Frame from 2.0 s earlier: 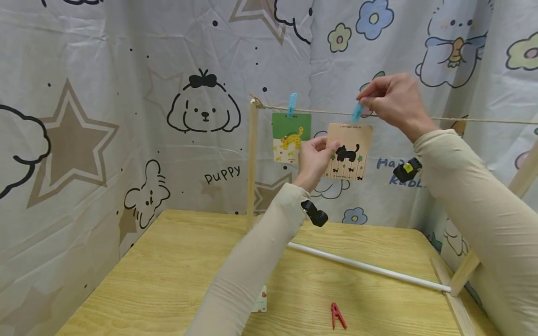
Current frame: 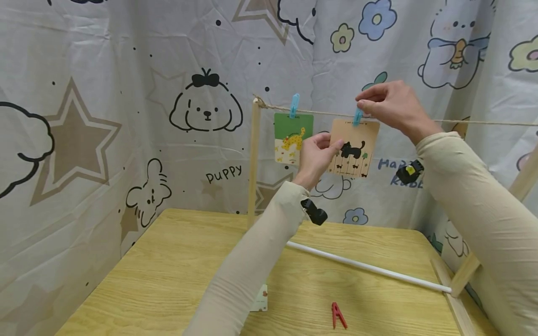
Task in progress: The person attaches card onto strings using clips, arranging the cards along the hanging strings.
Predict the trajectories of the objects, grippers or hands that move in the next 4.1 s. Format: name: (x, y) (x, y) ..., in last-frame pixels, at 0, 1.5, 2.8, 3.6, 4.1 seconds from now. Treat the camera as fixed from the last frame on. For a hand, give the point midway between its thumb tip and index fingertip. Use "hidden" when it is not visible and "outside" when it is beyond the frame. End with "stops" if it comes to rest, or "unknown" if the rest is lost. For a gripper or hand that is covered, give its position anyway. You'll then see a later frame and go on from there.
left hand: (339, 140) (313, 152) (269, 214) (253, 249) (251, 257)
right hand: (354, 102) (363, 109) (339, 224) (338, 274) (333, 289)

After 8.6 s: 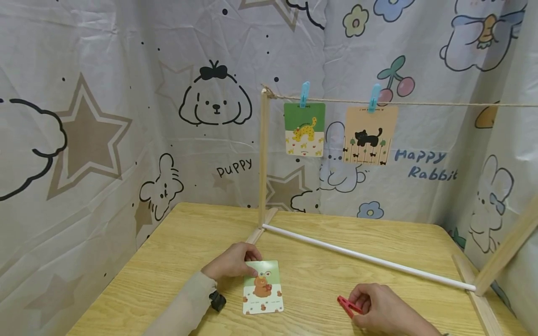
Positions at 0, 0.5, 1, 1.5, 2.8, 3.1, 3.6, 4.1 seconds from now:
green and white card with orange animal: (263, 287) (262, 286) (264, 285) (265, 284) (266, 279) (267, 278) (268, 276) (270, 273)
red clip: (348, 305) (348, 305) (347, 305) (347, 302) (347, 292) (347, 289) (346, 286) (347, 284)
left hand: (260, 265) (260, 264) (261, 262) (262, 261) (263, 254) (264, 252) (264, 250) (265, 248)
right hand: (349, 310) (349, 309) (349, 309) (350, 307) (347, 295) (347, 292) (347, 287) (347, 284)

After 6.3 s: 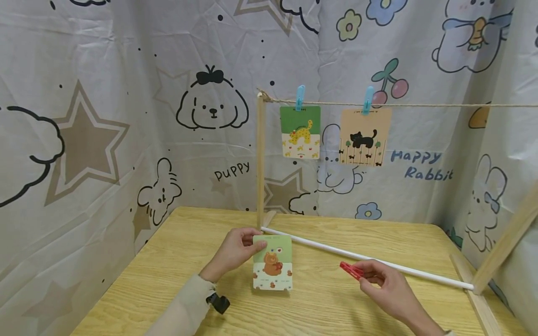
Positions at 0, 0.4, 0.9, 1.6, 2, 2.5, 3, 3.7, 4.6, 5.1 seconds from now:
green and white card with orange animal: (272, 262) (273, 261) (275, 261) (277, 263) (280, 263) (284, 265) (290, 263) (304, 252) (329, 237) (352, 223)
red clip: (352, 271) (354, 268) (356, 264) (358, 262) (358, 262) (358, 262) (362, 258) (374, 251) (402, 231) (426, 212)
left hand: (266, 240) (267, 239) (269, 239) (272, 239) (274, 241) (278, 243) (279, 242) (290, 233) (317, 220) (334, 205)
right hand: (352, 271) (354, 268) (355, 262) (357, 260) (357, 260) (357, 260) (361, 256) (373, 249) (402, 231) (424, 213)

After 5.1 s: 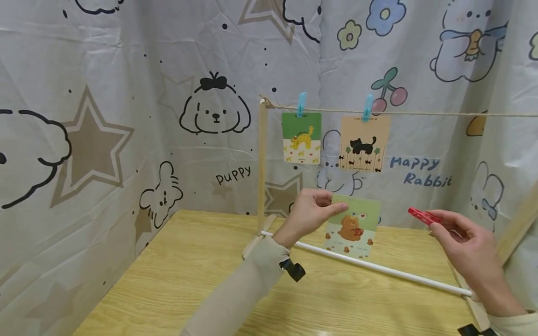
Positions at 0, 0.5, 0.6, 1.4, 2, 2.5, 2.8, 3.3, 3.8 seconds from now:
green and white card with orange animal: (352, 227) (375, 216) (377, 214) (412, 196) (425, 180) (437, 172) (439, 167) (434, 161) (436, 157)
red clip: (425, 217) (454, 190) (458, 186) (482, 150) (483, 115) (483, 101) (474, 102) (458, 104) (450, 113)
left hand: (334, 209) (357, 199) (358, 197) (397, 178) (410, 157) (422, 148) (423, 148) (418, 139) (419, 133)
right hand: (423, 218) (453, 190) (457, 186) (484, 145) (490, 106) (486, 87) (480, 86) (464, 86) (454, 100)

